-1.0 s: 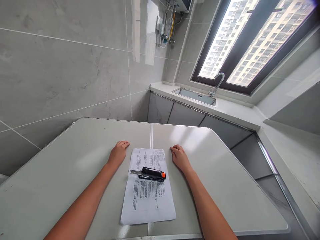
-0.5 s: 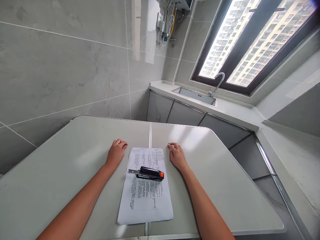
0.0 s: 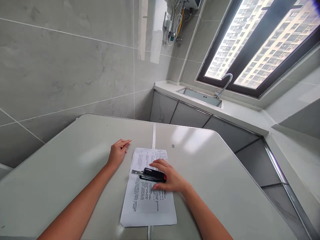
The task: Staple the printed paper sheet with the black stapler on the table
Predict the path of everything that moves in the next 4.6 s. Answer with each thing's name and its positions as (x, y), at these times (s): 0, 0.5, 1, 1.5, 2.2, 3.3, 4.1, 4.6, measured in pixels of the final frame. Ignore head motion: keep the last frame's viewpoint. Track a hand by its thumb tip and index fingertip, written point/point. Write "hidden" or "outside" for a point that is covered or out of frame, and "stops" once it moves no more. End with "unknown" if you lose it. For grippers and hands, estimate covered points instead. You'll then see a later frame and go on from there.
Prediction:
black stapler with orange button: (153, 175) (157, 167) (160, 168) (157, 170) (157, 171) (149, 180) (167, 164) (178, 164)
printed paper sheets: (149, 188) (149, 188) (149, 188) (149, 188) (149, 188) (149, 188) (154, 181) (152, 181)
left hand: (129, 143)/(132, 141) (143, 156)/(145, 154) (148, 162)/(149, 160) (145, 161)/(148, 159) (145, 162)/(146, 161) (144, 154)/(145, 156) (147, 162)/(150, 154) (147, 163)/(150, 155)
right hand: (154, 186)/(151, 167) (160, 170)/(156, 162) (160, 168)/(157, 162) (159, 169)/(156, 163) (159, 169)/(156, 164) (151, 181)/(146, 173) (168, 164)/(165, 156) (175, 164)/(170, 158)

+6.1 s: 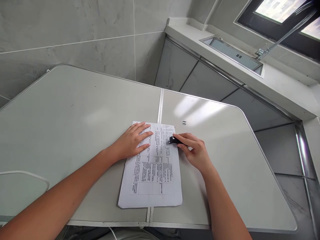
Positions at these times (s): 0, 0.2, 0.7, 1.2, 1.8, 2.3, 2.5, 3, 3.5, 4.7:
black stapler with orange button: (176, 141) (175, 140) (173, 141) (172, 141) (171, 142) (190, 139) (199, 134) (149, 164) (190, 176) (180, 191)
printed paper sheets: (151, 165) (151, 165) (151, 165) (151, 165) (151, 165) (151, 165) (151, 165) (151, 168) (185, 171) (185, 169)
left hand: (148, 144)/(153, 135) (148, 144)/(153, 135) (149, 144)/(153, 135) (148, 145)/(152, 135) (148, 145)/(153, 135) (148, 144)/(153, 134) (148, 140)/(151, 130) (114, 110)/(107, 122) (119, 112)/(111, 123) (112, 108)/(109, 116)
right hand: (181, 143)/(172, 136) (181, 143)/(173, 136) (180, 143)/(171, 137) (179, 143)/(171, 136) (180, 146)/(167, 138) (189, 140)/(186, 133) (195, 136)/(196, 131) (153, 163)/(150, 156) (187, 170)/(186, 162) (206, 129)/(207, 135)

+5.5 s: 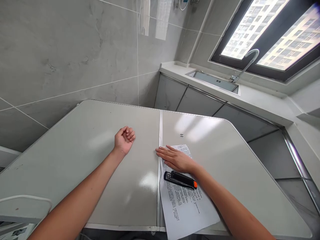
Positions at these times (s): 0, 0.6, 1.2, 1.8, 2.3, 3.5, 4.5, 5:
printed paper sheets: (186, 191) (187, 192) (188, 197) (183, 196) (151, 187) (135, 180) stops
left hand: (129, 128)/(125, 133) (129, 128)/(126, 133) (130, 128)/(126, 133) (130, 128)/(126, 133) (126, 127)/(120, 135) (118, 122)/(114, 134) (120, 123)/(115, 134) (116, 122)/(113, 133)
right hand: (166, 162)/(157, 153) (172, 153)/(170, 151) (176, 153)/(175, 154) (166, 171)/(155, 163) (141, 160)/(134, 149) (173, 132)/(168, 131) (163, 127)/(164, 133) unknown

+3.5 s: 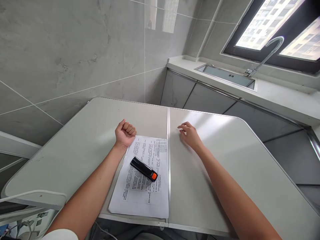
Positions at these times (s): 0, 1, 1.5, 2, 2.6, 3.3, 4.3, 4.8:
black stapler with orange button: (144, 169) (144, 169) (144, 169) (144, 169) (144, 169) (144, 169) (144, 169) (162, 160)
printed paper sheets: (143, 177) (143, 177) (143, 177) (143, 177) (143, 177) (147, 173) (167, 168) (174, 165)
left hand: (126, 119)/(123, 131) (128, 120)/(123, 131) (124, 119)/(122, 130) (141, 124)/(136, 133) (152, 137)/(151, 139) (152, 134)/(152, 133) (153, 141)/(158, 145) (153, 142)/(156, 146)
right hand: (181, 130)/(175, 129) (170, 125)/(172, 130) unknown

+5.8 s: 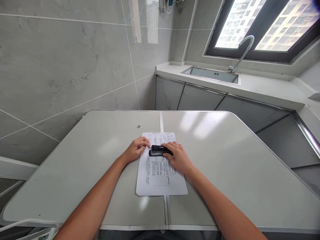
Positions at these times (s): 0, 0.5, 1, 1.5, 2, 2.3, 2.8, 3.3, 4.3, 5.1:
small strip of staples: hidden hidden hidden hidden hidden (141, 149) (134, 135) (149, 157) hidden hidden
left hand: (146, 146)/(151, 148) (153, 154)/(153, 149) (153, 155)/(150, 150) (152, 154)/(149, 150) (137, 134)/(146, 134) (140, 138)/(144, 137) (137, 139)/(133, 134) (147, 159)/(144, 156) (148, 149)/(148, 145) (140, 132)/(141, 126)
right hand: (165, 152)/(161, 147) (177, 141)/(176, 148) (176, 144)/(184, 154) (163, 152)/(161, 145) (164, 157)/(154, 156) (160, 161)/(150, 161) (164, 157)/(161, 152) (156, 165)/(157, 165) (185, 141)/(180, 140) (189, 136)/(184, 129)

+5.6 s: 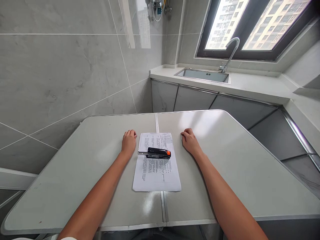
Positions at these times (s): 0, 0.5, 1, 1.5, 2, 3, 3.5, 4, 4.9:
black stapler with orange button: (158, 153) (158, 153) (157, 155) (157, 155) (161, 153) (165, 163) (194, 163) stops
printed paper sheets: (157, 163) (157, 163) (157, 163) (157, 163) (157, 163) (169, 167) (197, 167) (197, 167) (189, 182)
left hand: (135, 135)/(138, 136) (140, 142)/(142, 142) (145, 153)/(148, 152) (146, 155)/(149, 153) (139, 154)/(144, 155) (137, 143)/(135, 146) (131, 140)/(130, 148) (117, 134)/(114, 144) (120, 135)/(117, 144)
right hand: (183, 136)/(179, 134) (182, 135)/(178, 130) (157, 158)/(154, 147) (158, 157)/(155, 152) (160, 155)/(159, 151) (166, 166)/(164, 160) (200, 151)/(195, 151) (199, 132)/(202, 137) (167, 158)/(157, 152)

